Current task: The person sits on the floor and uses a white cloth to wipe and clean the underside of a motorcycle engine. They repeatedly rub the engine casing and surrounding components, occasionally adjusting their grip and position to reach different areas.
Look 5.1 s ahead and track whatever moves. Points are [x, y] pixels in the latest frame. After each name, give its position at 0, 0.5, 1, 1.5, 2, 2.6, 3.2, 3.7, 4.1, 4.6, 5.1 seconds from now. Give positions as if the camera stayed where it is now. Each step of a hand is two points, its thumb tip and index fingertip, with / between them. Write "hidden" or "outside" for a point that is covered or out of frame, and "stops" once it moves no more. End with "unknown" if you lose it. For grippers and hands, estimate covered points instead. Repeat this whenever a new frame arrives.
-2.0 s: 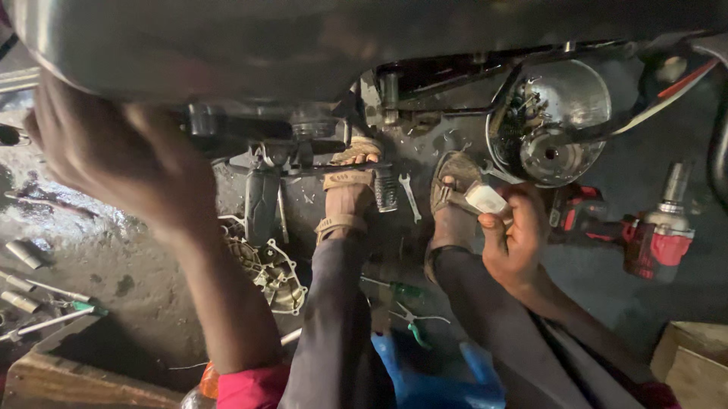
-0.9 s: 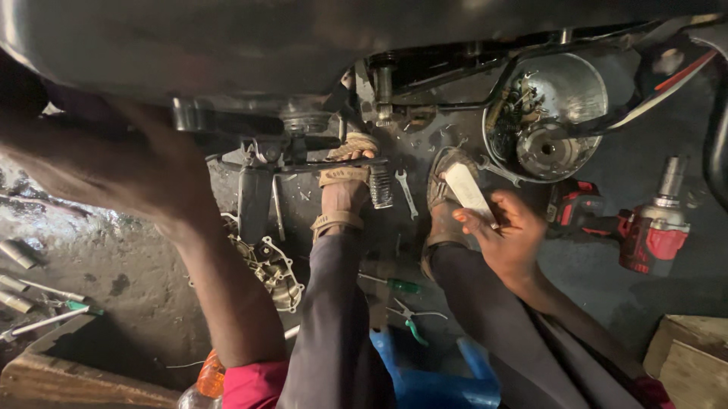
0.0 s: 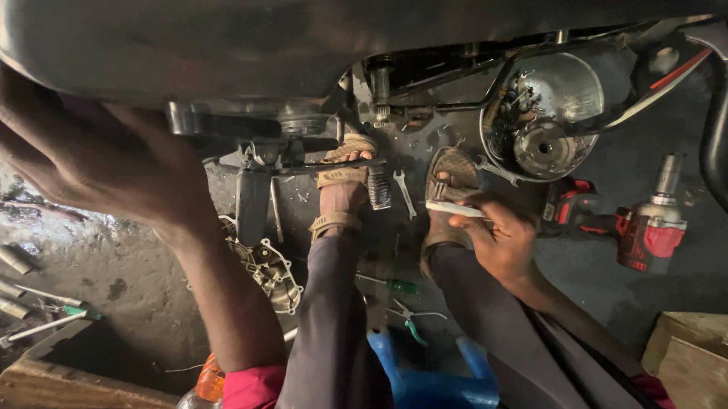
flat white rectangular scraper: [455, 209] [459, 209] [435, 75] hidden hidden hidden hidden hidden hidden [440, 46] [434, 51]
left hand: [85, 98]/outside [93, 100]/[2, 80] [326, 214]/[289, 187] [433, 87]/[396, 45] [423, 83]/[414, 50] [433, 91]/[411, 43] [430, 89]/[418, 46] [422, 100]/[420, 44] [427, 95]/[422, 40] [424, 88]/[411, 38] [425, 95]/[405, 44]
right hand: [455, 218]/[463, 206] [461, 214]/[466, 202] [451, 100]/[452, 114] [450, 49]/[449, 61] [446, 44]/[435, 59] [447, 48]/[445, 67] [448, 45]/[445, 65] [458, 48]/[459, 52] [465, 44]/[462, 43] [450, 63]/[443, 87] [443, 64]/[437, 84]

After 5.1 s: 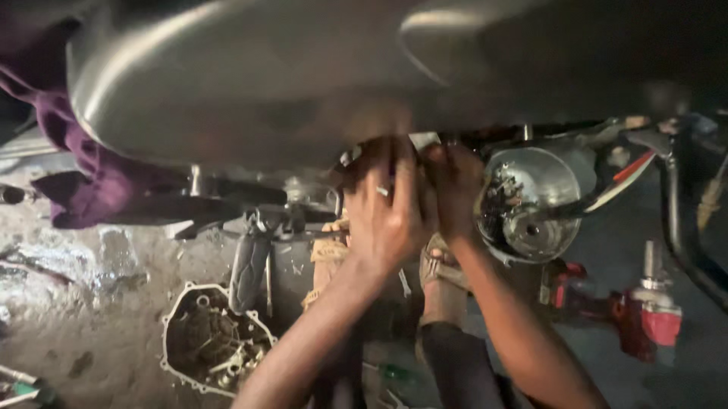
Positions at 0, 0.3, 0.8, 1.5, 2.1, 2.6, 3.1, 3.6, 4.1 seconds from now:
flat white rectangular scraper: [425, 140] [411, 137] [413, 132] [415, 130] [414, 131] [424, 130] [421, 134] [417, 136] [420, 131]
left hand: [418, 174]/[400, 132] [417, 176]/[388, 134] [407, 175]/[384, 128] [410, 167]/[396, 124] [409, 171]/[387, 131] [412, 168]/[396, 123] [415, 167]/[395, 127] [412, 171]/[389, 128] [410, 171]/[393, 123]

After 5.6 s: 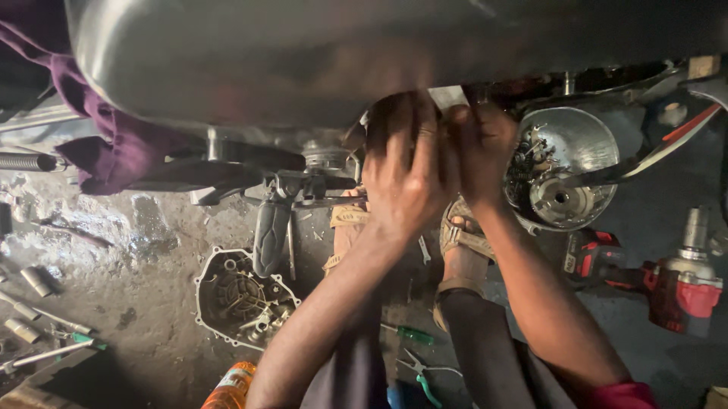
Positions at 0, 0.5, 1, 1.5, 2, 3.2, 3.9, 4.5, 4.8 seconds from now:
left hand: [438, 133]/[422, 87] [433, 129]/[417, 86] [436, 133]/[425, 84] [435, 135]/[418, 88] [436, 134]/[421, 86] [430, 138]/[414, 89] [427, 134]/[405, 86] [428, 138]/[412, 87] [433, 135]/[413, 87]
right hand: [461, 105]/[454, 128] [455, 100]/[448, 130] [463, 102]/[452, 127] [456, 105]/[448, 127] [456, 101]/[446, 125] [453, 100]/[447, 124] [446, 102]/[448, 132] [456, 103]/[461, 112] [449, 107]/[454, 113]

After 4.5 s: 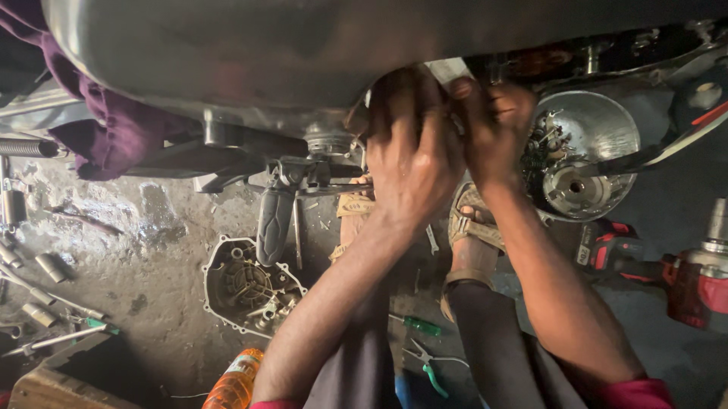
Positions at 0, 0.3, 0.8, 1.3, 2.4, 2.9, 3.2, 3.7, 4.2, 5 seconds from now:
flat white rectangular scraper: [449, 72] [450, 71] [443, 71] [458, 67] [467, 70] [458, 67] [462, 60] [452, 69] [443, 71] [439, 63]
left hand: [438, 124]/[421, 70] [443, 120]/[422, 69] [439, 119]/[415, 72] [443, 114]/[424, 62] [471, 140]/[415, 79] [450, 131]/[413, 77] [442, 125]/[415, 71] [447, 127]/[409, 76] [449, 126]/[403, 77] [437, 121]/[402, 68]
right hand: [468, 88]/[473, 97] [460, 92]/[465, 98] [462, 84]/[459, 104] [470, 92]/[478, 80] [482, 87]/[518, 115] [480, 89]/[521, 89] [480, 87]/[499, 86] [472, 90]/[500, 93] [460, 96]/[485, 96] [462, 81]/[476, 102]

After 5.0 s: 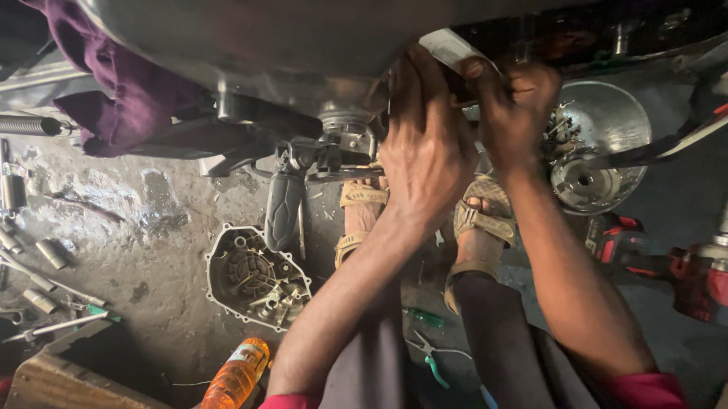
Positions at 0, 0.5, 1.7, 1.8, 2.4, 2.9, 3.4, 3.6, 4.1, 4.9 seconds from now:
flat white rectangular scraper: [450, 49] [456, 54] [462, 62] [463, 70] [475, 85] [480, 81] [481, 80] [480, 80] [469, 61] [458, 52]
left hand: [449, 108]/[416, 51] [452, 108]/[417, 53] [474, 122]/[414, 62] [476, 119]/[414, 62] [486, 124]/[421, 66] [489, 121]/[423, 61] [492, 123]/[424, 66] [490, 123]/[425, 68] [483, 117]/[419, 63] [458, 100]/[412, 53]
right hand: [474, 68]/[488, 90] [478, 72]/[487, 90] [472, 87]/[476, 95] [477, 94]/[475, 96] [494, 99]/[494, 114] [496, 98]/[494, 115] [496, 91]/[509, 108] [494, 89]/[499, 105] [487, 75]/[490, 78] [488, 75]/[515, 69]

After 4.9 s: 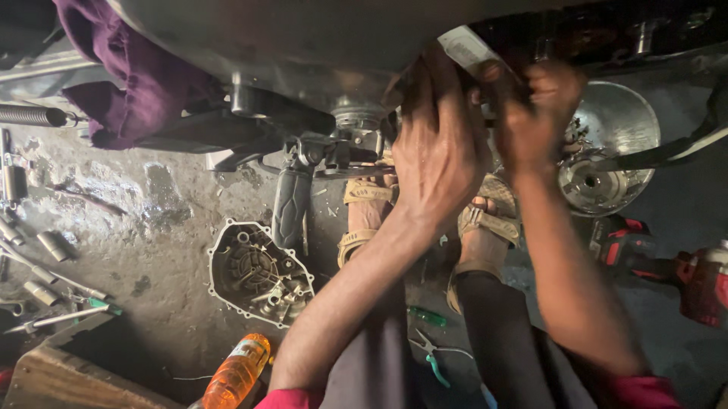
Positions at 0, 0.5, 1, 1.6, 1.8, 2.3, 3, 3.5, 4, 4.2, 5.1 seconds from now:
flat white rectangular scraper: [469, 49] [472, 56] [465, 51] [460, 46] [463, 49] [465, 54] [482, 45] [484, 47] [476, 55] [477, 55] [490, 56]
left hand: [469, 98]/[424, 49] [482, 102]/[431, 51] [463, 99]/[424, 46] [460, 92]/[424, 43] [457, 99]/[426, 45] [467, 104]/[434, 55] [461, 106]/[447, 44] [464, 110]/[455, 48] [466, 105]/[440, 57] [470, 106]/[441, 57] [476, 112]/[458, 56]
right hand: [498, 73]/[526, 68] [489, 73]/[529, 70] [489, 72]/[525, 66] [487, 64]/[528, 58] [484, 63]/[521, 60] [482, 72]/[513, 75] [497, 65]/[521, 71] [503, 63]/[510, 80] [494, 70]/[497, 95] [494, 72]/[499, 98] [518, 68]/[515, 100]

